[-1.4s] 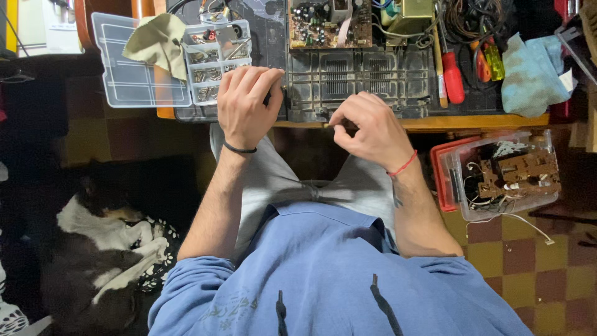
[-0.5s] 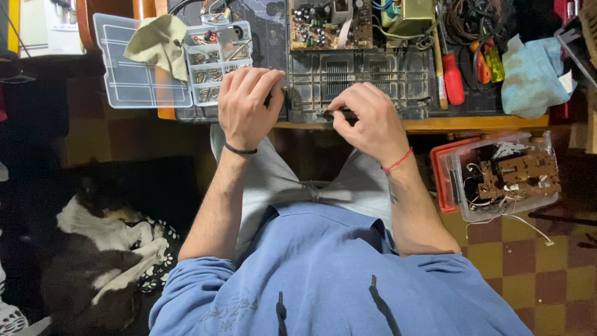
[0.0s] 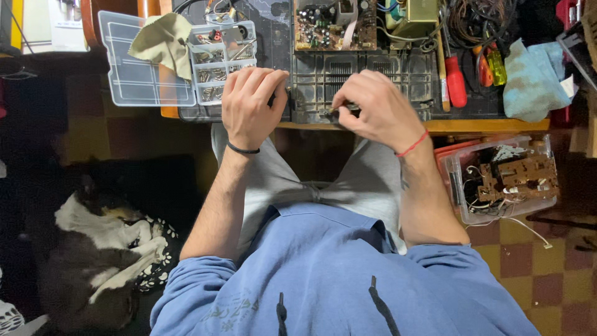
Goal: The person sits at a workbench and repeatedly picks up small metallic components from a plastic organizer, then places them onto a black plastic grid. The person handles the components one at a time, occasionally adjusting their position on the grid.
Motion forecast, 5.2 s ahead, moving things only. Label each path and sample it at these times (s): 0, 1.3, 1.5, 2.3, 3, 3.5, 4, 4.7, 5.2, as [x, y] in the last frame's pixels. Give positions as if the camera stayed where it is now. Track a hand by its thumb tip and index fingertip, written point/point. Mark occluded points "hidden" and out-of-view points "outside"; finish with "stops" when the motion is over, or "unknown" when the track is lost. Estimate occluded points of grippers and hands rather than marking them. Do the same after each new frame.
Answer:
small dirty cleaning wad: [334, 114] [323, 107] [326, 111] [327, 111] [318, 116] [311, 120] [309, 113] [314, 125] [324, 110]
right hand: [341, 107]/[342, 105] [328, 98]/[326, 103] [332, 107]/[328, 105] [337, 110]/[326, 105] [327, 98]/[334, 110] [317, 112]/[312, 116] [316, 106]/[311, 109] [319, 117]/[317, 120] [330, 103]/[323, 105]

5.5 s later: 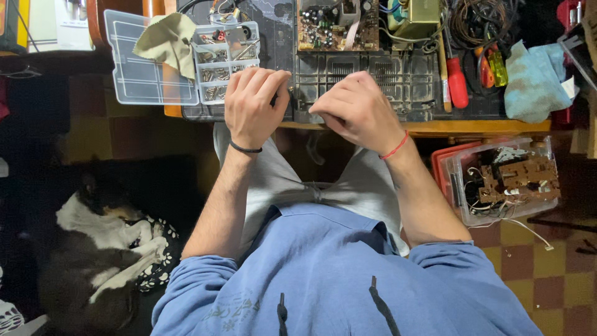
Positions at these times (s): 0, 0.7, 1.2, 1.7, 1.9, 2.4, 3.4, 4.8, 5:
right hand: [320, 108]/[317, 113] [308, 114]/[305, 114] [314, 112]/[306, 102] [312, 117]/[303, 102] [317, 113]/[307, 98] [310, 116]/[301, 107] [313, 113]/[304, 104] [318, 112]/[305, 96] [313, 116]/[300, 101]

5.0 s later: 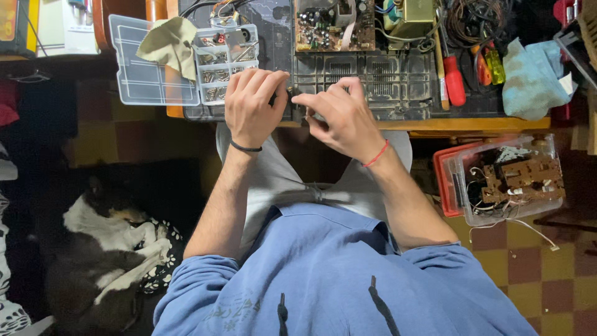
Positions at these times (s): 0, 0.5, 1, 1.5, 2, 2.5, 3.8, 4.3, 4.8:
small dirty cleaning wad: [309, 112] [315, 111] [306, 117] [304, 116] [306, 114] [305, 114] [408, 119] [414, 114] [398, 118]
left hand: [280, 79]/[287, 76] [281, 80]/[287, 76] [280, 79]/[286, 76] [279, 81]/[286, 76] [279, 80]/[286, 75] [281, 81]/[286, 75] [311, 77]/[320, 75] [321, 79]/[328, 74] [320, 80]/[326, 78]
right hand: [311, 115]/[297, 100] [319, 112]/[304, 92] [309, 118]/[290, 101] [306, 118]/[287, 101] [307, 117]/[288, 98] [303, 113]/[286, 98] [418, 114]/[405, 113] [423, 114]/[416, 112] [401, 108]/[396, 107]

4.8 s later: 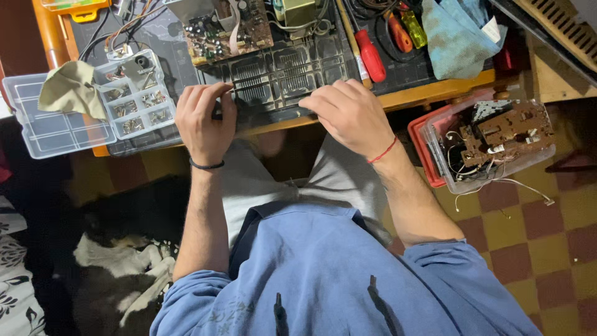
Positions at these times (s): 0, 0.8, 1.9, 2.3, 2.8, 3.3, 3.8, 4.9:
small dirty cleaning wad: [312, 114] [299, 112] [301, 113] [307, 94] stops
left hand: [226, 91]/[231, 88] [229, 94]/[234, 90] [227, 94]/[234, 91] [270, 112]/[264, 117] [290, 116]/[298, 117] [299, 122]/[300, 117] [296, 126]/[296, 118] [300, 135]/[302, 118]
right hand: [313, 103]/[305, 103] [306, 109]/[290, 102] [308, 114]/[291, 102] [314, 93]/[304, 83] [314, 90]/[306, 83] [312, 93]/[306, 85] stops

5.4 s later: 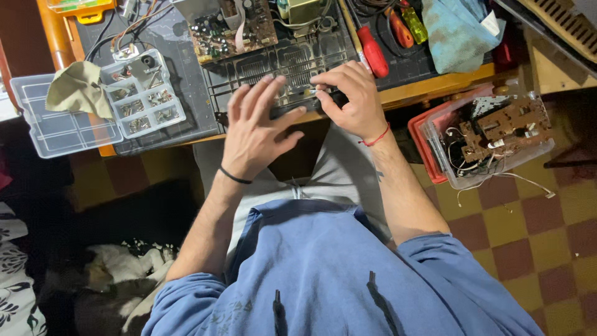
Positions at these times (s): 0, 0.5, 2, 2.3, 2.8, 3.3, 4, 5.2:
small dirty cleaning wad: [313, 90] [310, 102] [267, 112] [287, 102] [297, 97] [307, 98] [285, 111] [274, 114]
left hand: [302, 130]/[303, 112] [264, 108]/[252, 111] [229, 88]/[228, 79] [234, 93]/[232, 84] [237, 95]/[234, 88] [236, 94]/[234, 85] [233, 90]/[231, 82] [233, 91]/[235, 88]
right hand: [318, 87]/[313, 82] [316, 96]/[305, 91] [271, 110]/[263, 109] [299, 100]/[285, 99] [307, 93]/[298, 93] [318, 90]/[305, 91] [288, 107]/[284, 108] [273, 113]/[273, 112]

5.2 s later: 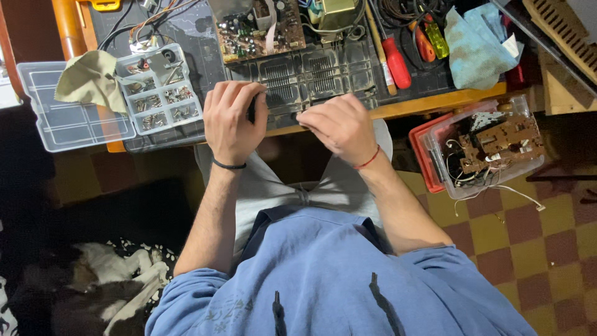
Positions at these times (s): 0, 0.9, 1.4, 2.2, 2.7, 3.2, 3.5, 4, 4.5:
small dirty cleaning wad: [301, 120] [343, 112] [341, 112] [339, 120] [340, 118] [342, 116] [343, 119] [337, 110] [337, 111]
right hand: [301, 120]/[300, 118] [347, 108]/[347, 104] [346, 107]/[345, 106] [340, 115]/[344, 112] [340, 115]/[344, 113] [341, 113]/[345, 113] [342, 115]/[346, 116] [339, 106]/[341, 109] [339, 109]/[339, 111]

